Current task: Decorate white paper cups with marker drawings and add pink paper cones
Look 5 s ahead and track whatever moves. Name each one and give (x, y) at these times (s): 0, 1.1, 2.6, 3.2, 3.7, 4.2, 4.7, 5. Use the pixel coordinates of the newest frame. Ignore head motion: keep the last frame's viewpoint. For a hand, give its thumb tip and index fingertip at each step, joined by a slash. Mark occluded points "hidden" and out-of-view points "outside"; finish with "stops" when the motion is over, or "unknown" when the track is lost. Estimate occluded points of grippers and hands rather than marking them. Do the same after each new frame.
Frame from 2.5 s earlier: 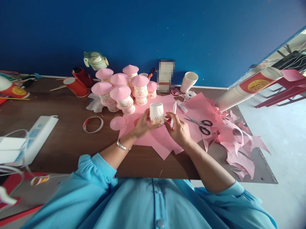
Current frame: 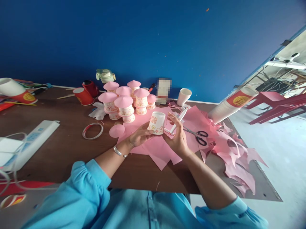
white paper cup with red drawings: (156, 123) (154, 122) (152, 123) (153, 123) (157, 122) (160, 129) (158, 132) (158, 132)
white marker with red end: (178, 121) (175, 125) (179, 131) (181, 123) (183, 122) (181, 125) (177, 125) (178, 126)
left hand: (153, 132)/(160, 125) (152, 130)/(159, 122) (153, 131)/(157, 125) (153, 132)/(156, 124) (155, 132)/(158, 119) (162, 140)/(157, 124) (163, 142)/(160, 121) (161, 140)/(162, 124)
right hand: (163, 131)/(169, 118) (163, 132)/(164, 128) (173, 134)/(172, 128) (183, 118)/(179, 122) (182, 119)/(178, 116) (174, 120)/(174, 117) (170, 123)/(170, 121) (171, 123)/(171, 120)

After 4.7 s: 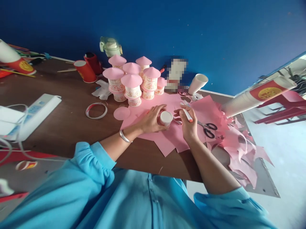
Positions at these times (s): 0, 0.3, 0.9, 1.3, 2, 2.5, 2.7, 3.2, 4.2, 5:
white paper cup with red drawings: (165, 119) (165, 119) (165, 118) (165, 118) (160, 113) (160, 113) (162, 113) (159, 111) (136, 49) (161, 101)
white marker with red end: (187, 114) (188, 114) (186, 115) (186, 115) (185, 114) (183, 115) (183, 115) (182, 115) (181, 115) (181, 108)
left hand: (170, 130)/(168, 108) (168, 127)/(170, 111) (159, 107)/(166, 104) (167, 121)/(168, 107) (165, 114)/(161, 105) (166, 114)/(160, 105) (165, 114)/(161, 103) (160, 113)/(157, 100) (134, 48)/(126, 31) (162, 102)/(160, 93)
right hand: (180, 111)/(179, 108) (181, 110)/(181, 108) (178, 111)/(178, 108) (177, 112)/(177, 108) (177, 112)/(177, 108) (174, 115)/(174, 109) (174, 115)/(174, 109) (174, 114)/(174, 109) (174, 113)/(173, 110) (175, 115)/(174, 104)

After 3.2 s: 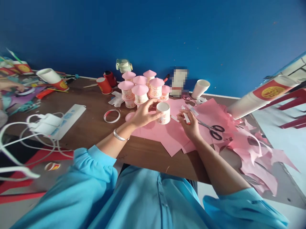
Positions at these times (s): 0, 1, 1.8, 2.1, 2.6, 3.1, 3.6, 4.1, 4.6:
white paper cup with red drawings: (164, 113) (143, 68) (165, 105) (168, 103) stops
white marker with red end: (186, 117) (185, 117) (185, 111) (183, 114) (190, 111) (186, 118) (184, 117) (181, 117) (182, 117)
red marker cap: hidden (155, 116) hidden hidden hidden (153, 109) (162, 116) (163, 116) (161, 112)
left hand: (164, 115)/(162, 104) (142, 67)/(136, 56) (166, 106)/(165, 99) (167, 103)/(168, 96) (159, 112)/(159, 107) (155, 110)/(156, 110) (165, 114)/(163, 116) (165, 113)/(164, 116) (164, 113)/(162, 112)
right hand: (179, 117)/(179, 112) (179, 116)/(178, 113) (180, 118)/(179, 108) (183, 120)/(177, 114) (185, 111)/(185, 105) (181, 115)/(180, 117) (183, 113)/(183, 120) (180, 114)/(180, 121) (180, 114)/(181, 119)

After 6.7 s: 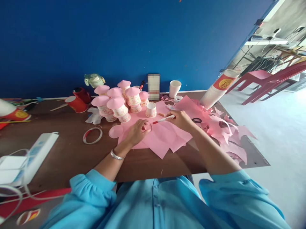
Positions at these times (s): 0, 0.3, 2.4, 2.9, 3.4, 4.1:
white marker with red end: (165, 118) (175, 123) stops
red marker cap: (155, 123) (168, 121) stops
left hand: (148, 129)/(149, 123) (149, 130)/(150, 128) (173, 150)/(175, 150) (192, 156)/(201, 145) (176, 167)/(179, 158) (153, 130)/(156, 131)
right hand: (166, 119)/(165, 118) (179, 123)/(179, 123) unknown

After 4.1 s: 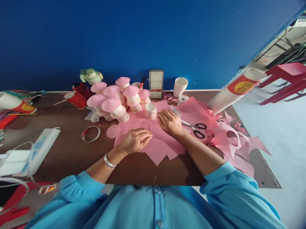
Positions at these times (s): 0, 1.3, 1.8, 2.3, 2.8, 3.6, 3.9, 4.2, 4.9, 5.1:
small glue bottle with blue label: (176, 112) hidden hidden hidden (159, 114) (169, 107) (169, 107) (185, 99) (159, 115) (155, 117)
clear glue bottle cap: (172, 107) hidden hidden hidden (153, 112) (130, 120) (163, 121) hidden hidden hidden
left hand: (150, 135)/(153, 137) (135, 123)/(136, 124) (135, 124)/(135, 127) (137, 125)/(136, 129) (148, 125)/(145, 115) (135, 123)/(133, 121) (165, 127)/(168, 124) (170, 115)/(172, 116) (158, 116)/(155, 114) (154, 116)/(150, 117)
right hand: (158, 116)/(157, 117) (174, 112)/(172, 105) (171, 114)/(169, 109) (172, 111)/(170, 105) (158, 113)/(156, 113) (171, 108)/(171, 109) (173, 104)/(173, 111) (190, 97)/(188, 105) (160, 119)/(159, 115) (161, 118)/(160, 121)

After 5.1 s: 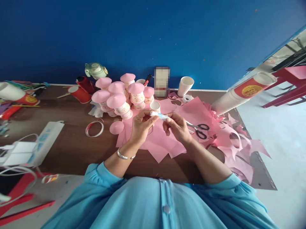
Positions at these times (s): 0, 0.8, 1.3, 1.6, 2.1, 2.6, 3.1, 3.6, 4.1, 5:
white paper cup with red drawings: (155, 107) (155, 107) (155, 107) (155, 107) (154, 109) (154, 123) stops
small glue bottle with blue label: (160, 116) (160, 116) (160, 116) (162, 116) (175, 109) (172, 110) (163, 112) (164, 110) (165, 111) (168, 114)
left hand: (159, 116)/(155, 116) (158, 115)/(154, 116) (160, 116)/(155, 117) (161, 119)/(157, 113) (159, 116)/(152, 103) (156, 127)/(153, 117) (157, 128)/(154, 119) stops
right hand: (166, 118)/(164, 120) (166, 118)/(165, 129) (167, 117)/(164, 132) (167, 118)/(164, 116) (177, 108)/(175, 108) (166, 108)/(169, 111) (157, 113)/(160, 114) (157, 112)/(162, 113) (157, 112)/(163, 114) (160, 115)/(165, 117)

